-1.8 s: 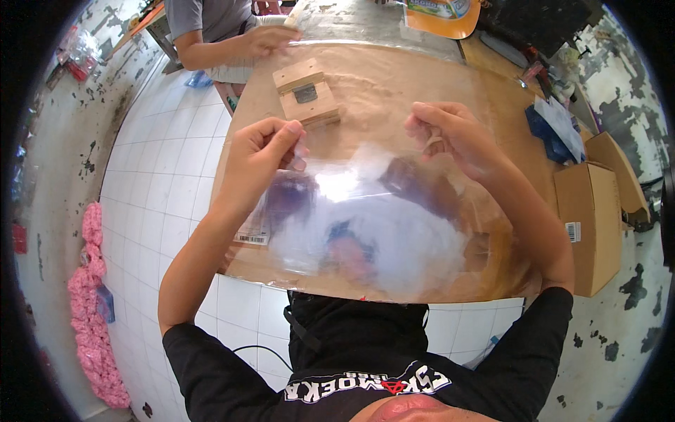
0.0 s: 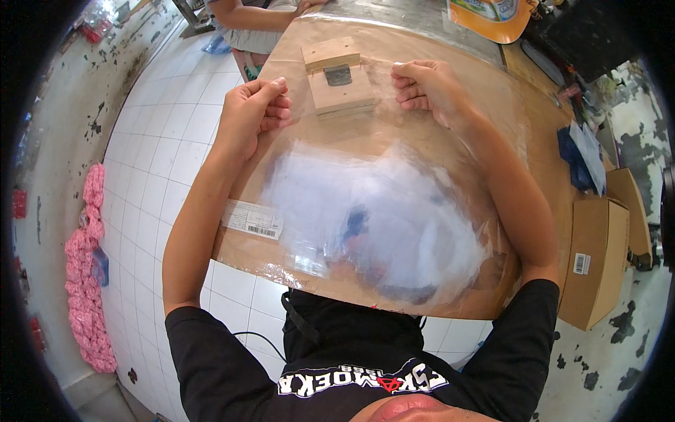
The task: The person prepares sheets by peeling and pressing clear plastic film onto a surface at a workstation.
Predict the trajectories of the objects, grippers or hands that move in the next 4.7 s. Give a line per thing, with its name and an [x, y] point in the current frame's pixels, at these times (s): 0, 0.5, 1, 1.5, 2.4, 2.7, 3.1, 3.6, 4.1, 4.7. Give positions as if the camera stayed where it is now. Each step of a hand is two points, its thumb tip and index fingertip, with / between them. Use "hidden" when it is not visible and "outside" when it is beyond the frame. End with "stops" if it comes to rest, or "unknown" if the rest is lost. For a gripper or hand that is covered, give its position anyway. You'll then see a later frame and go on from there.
clear plastic film sheet: hidden hidden hidden hidden hidden [416, 188] [423, 178] [425, 180] [433, 189] [433, 191]
left hand: [283, 79]/[285, 92] [281, 78]/[284, 91] [279, 79]/[281, 91] [278, 79]/[280, 90] [395, 215]/[402, 164] [401, 181]/[411, 143] [409, 167]/[416, 143] [406, 150]/[405, 134] [420, 182]/[423, 150] [423, 173]/[416, 171]
right hand: [396, 65]/[396, 77] [397, 65]/[396, 77] [396, 65]/[396, 77] [397, 65]/[396, 77] [427, 237]/[437, 169] [433, 229]/[441, 163] [445, 184]/[453, 145] [460, 166]/[465, 157] [458, 173]/[456, 163] [458, 171]/[454, 165]

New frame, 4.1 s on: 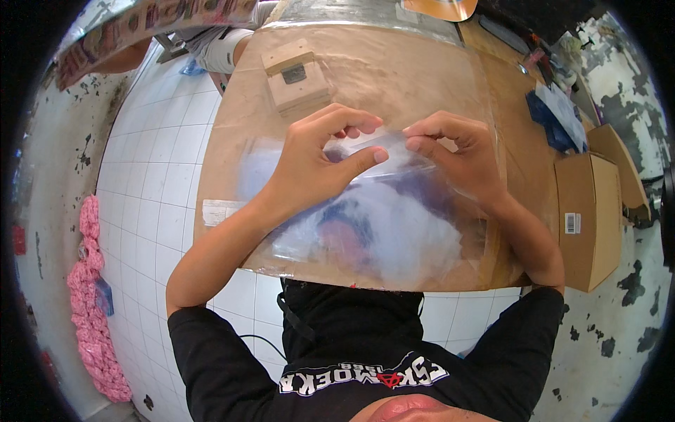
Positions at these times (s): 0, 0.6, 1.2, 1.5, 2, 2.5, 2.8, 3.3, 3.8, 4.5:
clear plastic film sheet: [392, 160] [393, 163] [403, 148] [402, 162] [398, 156] [394, 154] [389, 158] [382, 162] [377, 163] [374, 136]
left hand: [377, 155]/[376, 125] [379, 146]/[374, 147] [350, 141]/[331, 158] [380, 156]/[374, 150] [363, 140]/[362, 153] [357, 133]/[353, 131] [360, 133]/[356, 121] [349, 117]/[355, 132] [341, 118]/[348, 122] [301, 89]/[310, 94]
right hand: [415, 141]/[411, 133] [414, 139]/[411, 135] [452, 98]/[445, 103] [427, 130]/[422, 131] [438, 117]/[431, 119] [439, 116]/[434, 123] [427, 133]/[426, 140] [417, 153]/[418, 160] [417, 160]/[417, 164] [457, 103]/[436, 116]

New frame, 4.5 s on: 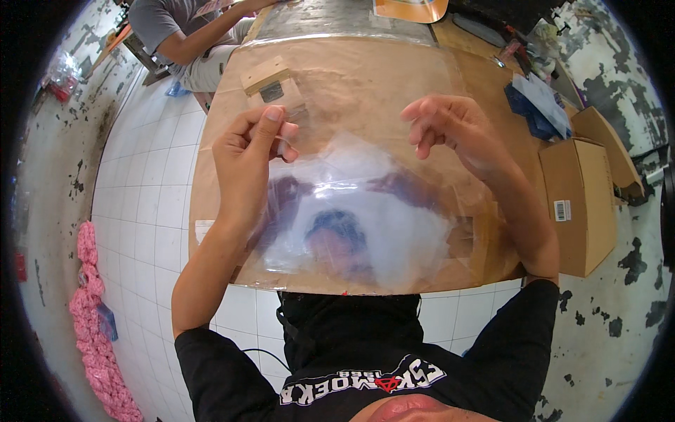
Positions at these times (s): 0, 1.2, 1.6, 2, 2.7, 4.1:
clear plastic film sheet: [348, 148] [360, 150] [364, 147] [362, 140] [368, 181] [386, 144]
left hand: [274, 109]/[284, 113] [304, 131]/[301, 121] [295, 120]/[301, 122] [267, 109]/[300, 125] [350, 162]/[350, 167] [313, 130]/[321, 137]
right hand: [426, 106]/[408, 122] [415, 113]/[402, 114] [423, 102]/[417, 105] [439, 90]/[432, 91] [390, 180]/[388, 163] [463, 75]/[447, 86]

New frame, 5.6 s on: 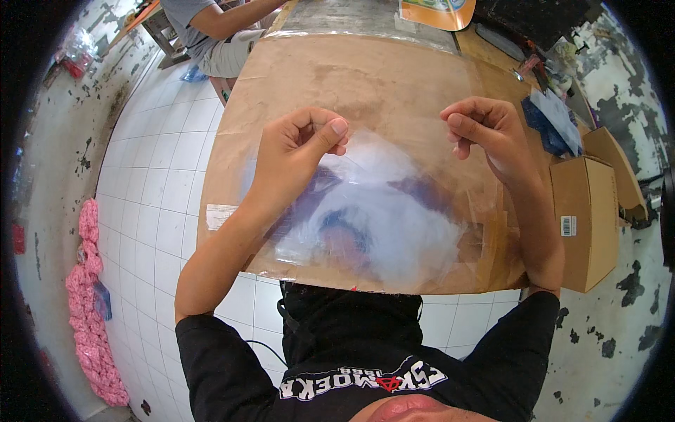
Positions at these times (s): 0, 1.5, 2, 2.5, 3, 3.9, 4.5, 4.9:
clear plastic film sheet: [394, 148] [377, 142] [382, 140] [369, 129] [327, 111] [318, 100] stops
left hand: [342, 122]/[345, 131] [316, 106]/[323, 115] [319, 107]/[322, 103] [306, 95]/[308, 115] [276, 97]/[273, 115] [267, 84]/[266, 104] stops
right hand: [452, 118]/[444, 120] [432, 112]/[427, 114] [440, 115]/[437, 109] [433, 88]/[424, 103] [372, 75]/[379, 89] [360, 66]/[367, 79] stops

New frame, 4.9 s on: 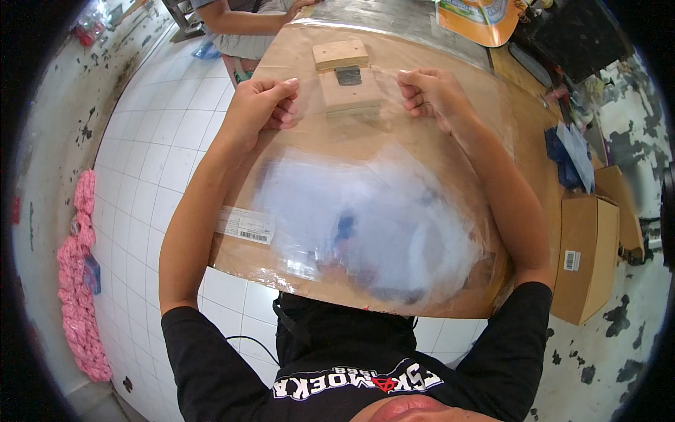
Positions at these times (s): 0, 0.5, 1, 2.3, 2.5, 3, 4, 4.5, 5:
clear plastic film sheet: [349, 101] [349, 100] [350, 101] [349, 100] [348, 100] [346, 101] [410, 137] hidden hidden
left hand: [297, 79]/[292, 97] [297, 78]/[292, 97] [296, 80]/[292, 97] [290, 79]/[290, 95] [291, 79]/[289, 95] [288, 79]/[287, 96] [361, 153]/[354, 143] [405, 207]/[396, 175] [405, 201]/[399, 191]
right hand: [401, 72]/[404, 85] [403, 70]/[402, 83] [403, 72]/[403, 84] [404, 71]/[403, 83] [405, 72]/[404, 83] [404, 73]/[402, 82] [467, 86]/[458, 89] [423, 234]/[437, 184] [436, 211]/[442, 174]

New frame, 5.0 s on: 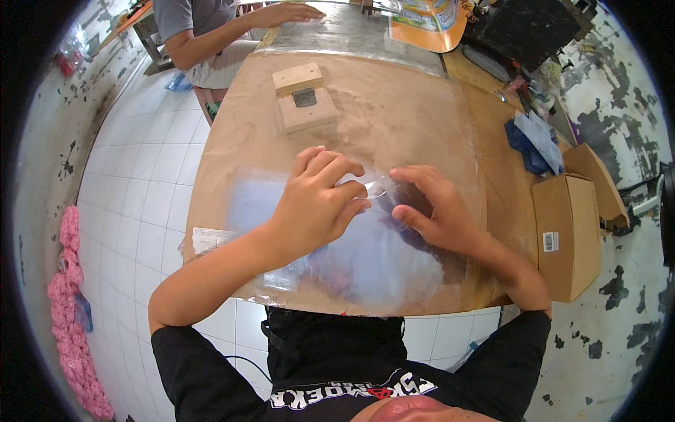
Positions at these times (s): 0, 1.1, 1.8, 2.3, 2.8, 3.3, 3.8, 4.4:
clear plastic film sheet: [380, 196] [369, 190] [366, 175] stops
left hand: [365, 206]/[358, 198] [337, 155]/[333, 153] [323, 146]/[321, 144] [324, 150]/[323, 148] stops
right hand: [397, 211]/[399, 176] [406, 172]/[400, 164] [409, 157]/[405, 157] [414, 151]/[409, 155] stops

